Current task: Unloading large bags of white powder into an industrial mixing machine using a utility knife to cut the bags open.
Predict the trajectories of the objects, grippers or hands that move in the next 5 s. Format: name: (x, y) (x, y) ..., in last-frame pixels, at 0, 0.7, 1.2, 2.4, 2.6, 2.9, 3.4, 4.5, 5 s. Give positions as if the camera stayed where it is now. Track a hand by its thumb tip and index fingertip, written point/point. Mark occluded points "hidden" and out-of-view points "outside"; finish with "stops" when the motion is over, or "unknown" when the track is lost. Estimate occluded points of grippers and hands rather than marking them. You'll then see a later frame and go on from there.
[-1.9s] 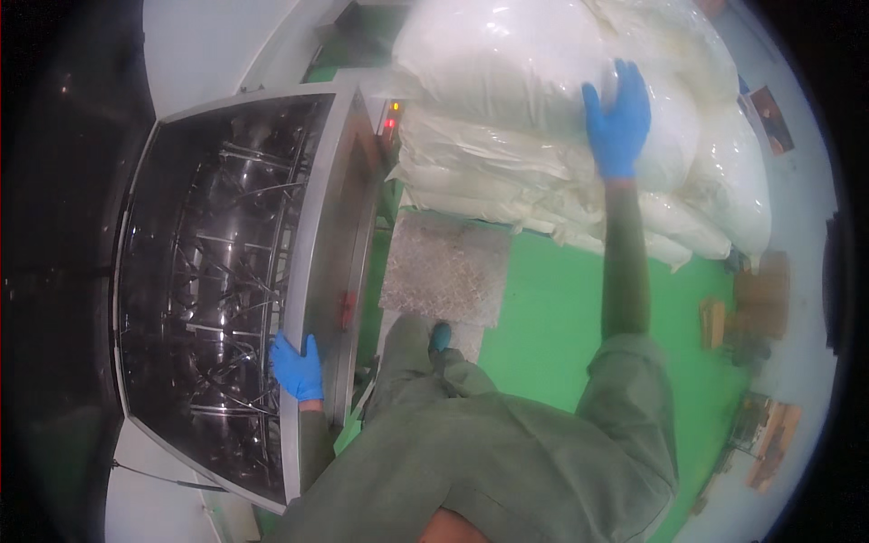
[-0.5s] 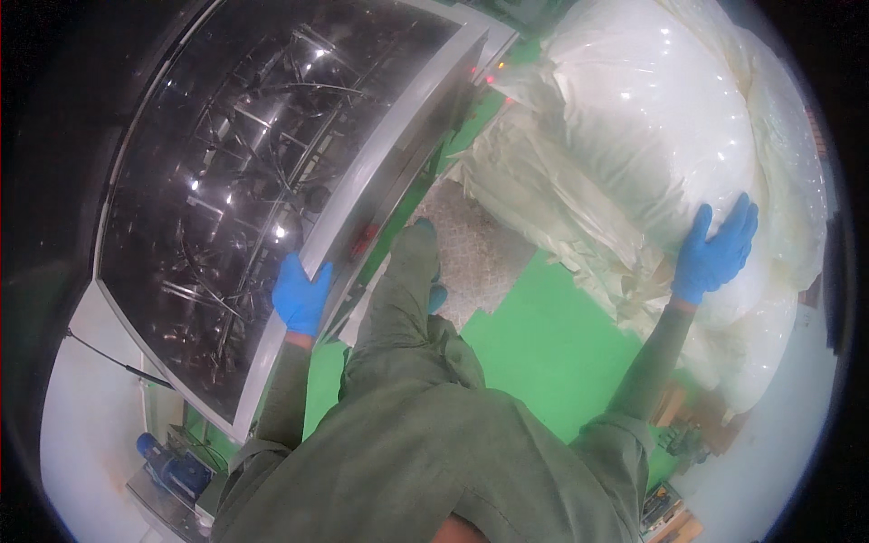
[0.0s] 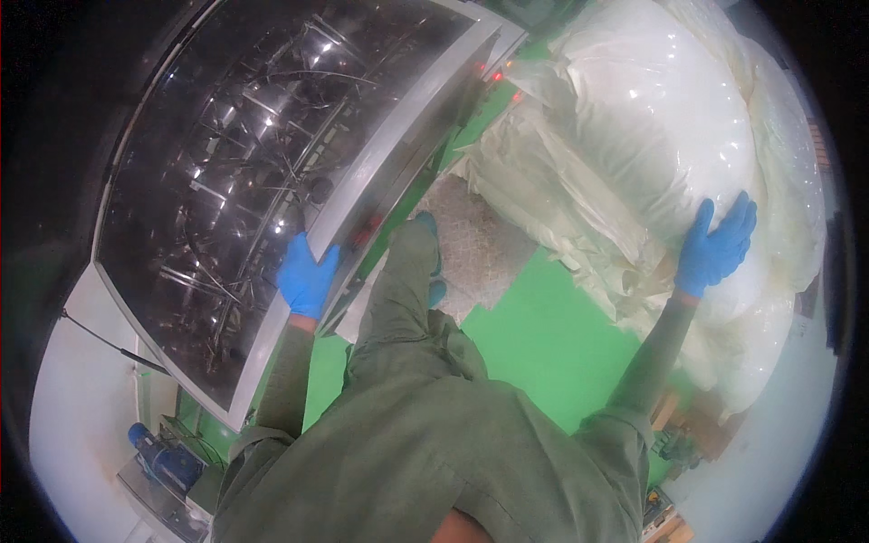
left hand: (334, 249)/(304, 236) (331, 255)/(302, 243) (332, 259)/(309, 244) (313, 233)/(296, 211) unknown
right hand: (710, 200)/(745, 195) (398, 220)/(406, 211) (377, 227)/(381, 229) (480, 274)/(482, 272) (462, 301)/(463, 299) (451, 381)/(450, 376) (408, 378)/(429, 378) stops

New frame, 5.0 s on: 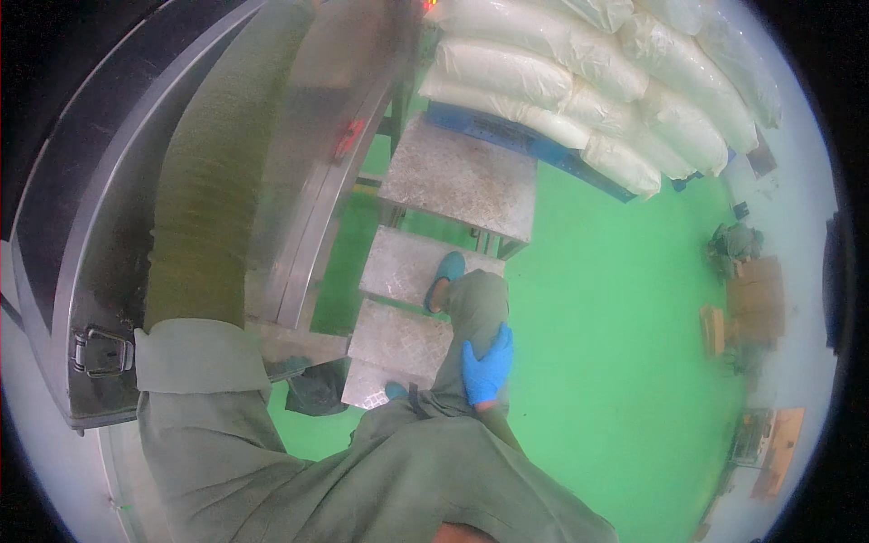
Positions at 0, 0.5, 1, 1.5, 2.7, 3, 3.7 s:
left hand: outside outside outside outside outside outside (305, 11)/(256, 9)
right hand: (472, 345)/(507, 326) (474, 341)/(510, 322) (475, 327)/(510, 305) (478, 322)/(512, 300) (466, 299)/(496, 272) (476, 252)/(496, 225) outside

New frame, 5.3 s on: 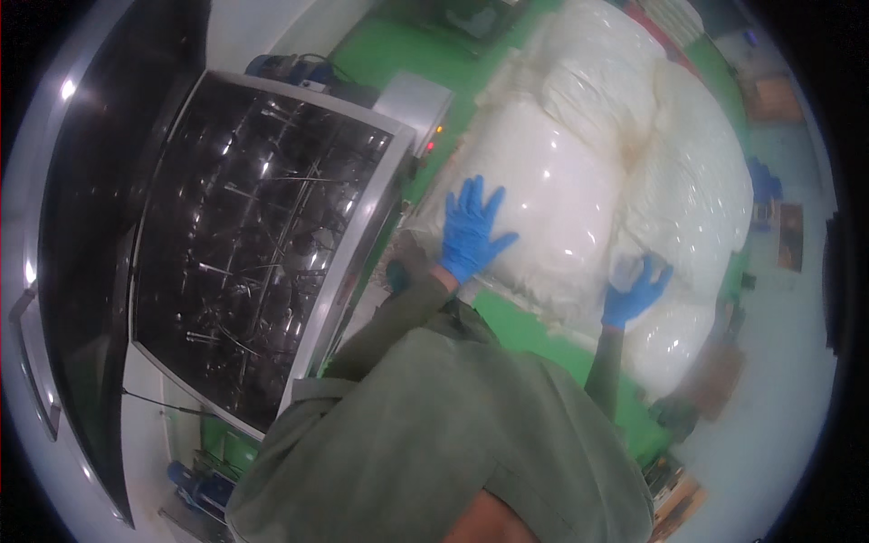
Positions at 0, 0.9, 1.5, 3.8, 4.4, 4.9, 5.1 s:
large white powder bag: (683, 190) (699, 233) (694, 244) (615, 243) (578, 248) (496, 272) (453, 278)
left hand: (515, 229)/(500, 186) (560, 282)/(566, 229) (527, 234)/(517, 182) (493, 139)/(475, 129) (440, 126)/(428, 126) (317, 303)/(319, 293) (313, 333)/(314, 320)
right hand: (628, 264)/(649, 256) (649, 261)/(654, 269) (643, 314)/(656, 321) (609, 437)/(616, 425) (708, 356)/(703, 345) (731, 275)/(714, 273) (714, 213)/(693, 217)

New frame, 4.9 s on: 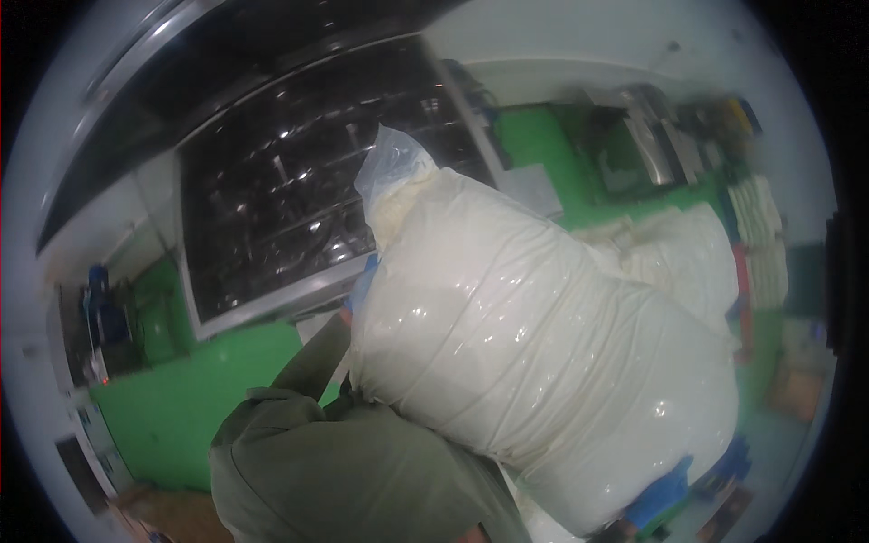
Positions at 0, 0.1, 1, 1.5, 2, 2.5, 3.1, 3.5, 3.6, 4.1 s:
large white powder bag: (530, 346) (502, 326) (352, 265) (365, 272) (350, 277) (363, 235) (369, 259) (354, 275) (358, 278) (367, 280)
red utility knife: hidden hidden hidden hidden hidden hidden hidden (391, 352) (416, 362) (560, 329)
left hand: (348, 274)/(352, 268) (323, 293)/(329, 285) (192, 299)/(189, 298) (305, 241)/(296, 229) (291, 247)/(283, 235) (310, 236)/(303, 215) (291, 230)/(287, 218) (290, 236)/(281, 223) (296, 233)/(286, 222) (300, 275)/(281, 255)
right hand: (689, 457)/(674, 454) (704, 396)/(686, 396) (423, 244)/(424, 246) (379, 357)/(381, 350) (329, 388)/(329, 382) (289, 410)/(282, 407) (322, 387)/(322, 383) (390, 359)/(392, 357) (411, 372)/(413, 371) (569, 347)/(558, 346)

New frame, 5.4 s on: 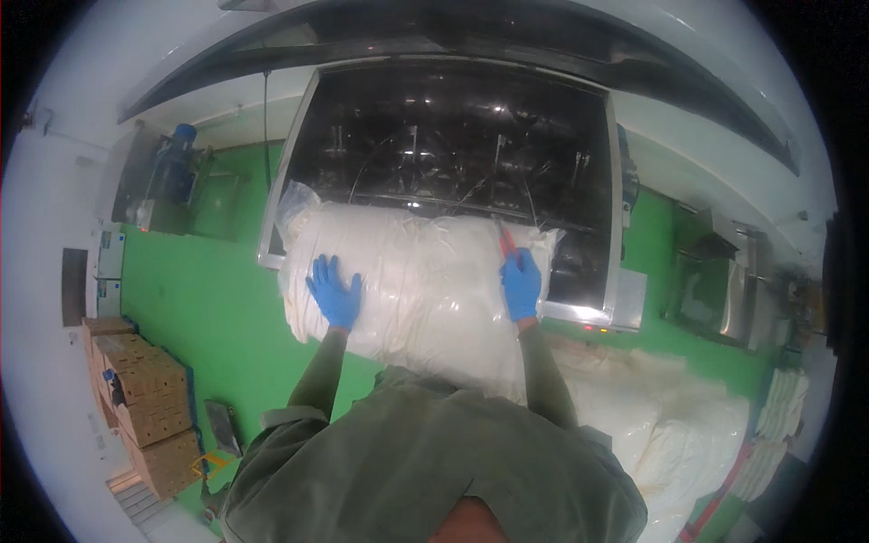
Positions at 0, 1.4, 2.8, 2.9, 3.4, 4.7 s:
large white powder bag: (414, 285) (418, 297) (421, 267) (421, 267) (440, 260) (434, 268)
red utility knife: (508, 246) (594, 334) (554, 285) (559, 285) (571, 255) (607, 251)
left hand: (357, 276)/(335, 258) (291, 312)/(301, 307) (292, 272)/(299, 285) (292, 272)/(298, 283) (319, 247)/(324, 251) (326, 270)/(325, 268)
right hand: (514, 256)/(510, 259) (594, 345)/(603, 349) (543, 292)/(543, 302) (545, 289)/(543, 298) (559, 261)/(557, 271) (596, 237)/(598, 237)

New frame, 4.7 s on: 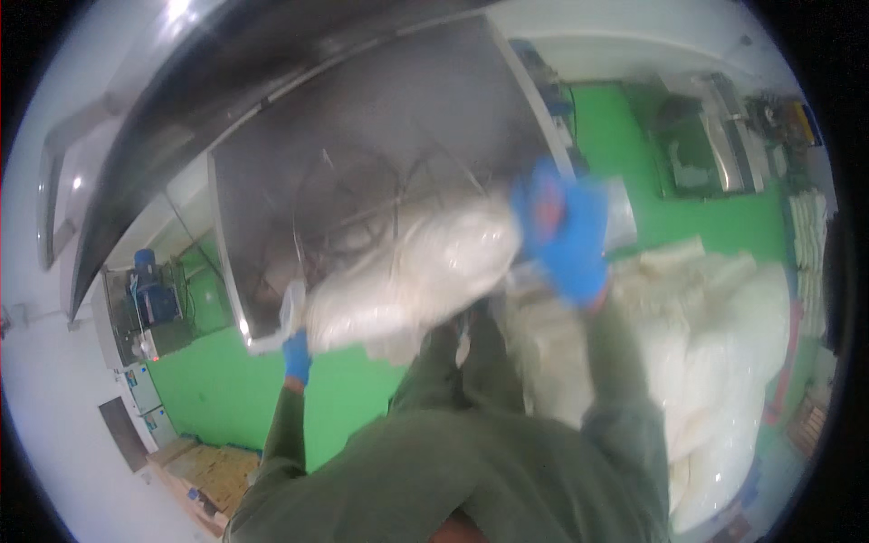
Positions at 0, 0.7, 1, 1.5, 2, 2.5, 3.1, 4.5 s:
large white powder bag: (407, 282) (413, 283) (401, 277) (404, 266) (429, 267) (436, 305) (456, 279) (408, 274)
red utility knife: (547, 210) (523, 202) (516, 200) (509, 197) (537, 237) (569, 286) (552, 283) hidden
left hand: (310, 334)/(310, 332) (361, 350)/(365, 350) (360, 345)/(362, 348) (332, 330)/(326, 322) (344, 326)/(344, 317) (334, 332)/(318, 336) (394, 277)/(392, 266) (298, 273)/(297, 265)
right hand: (525, 201)/(530, 199) (519, 202)/(527, 202) (519, 211)/(523, 218) (515, 215)/(516, 223) (556, 247)/(552, 236) (556, 294)/(553, 309) (542, 287)/(541, 289) (540, 194)/(539, 190)

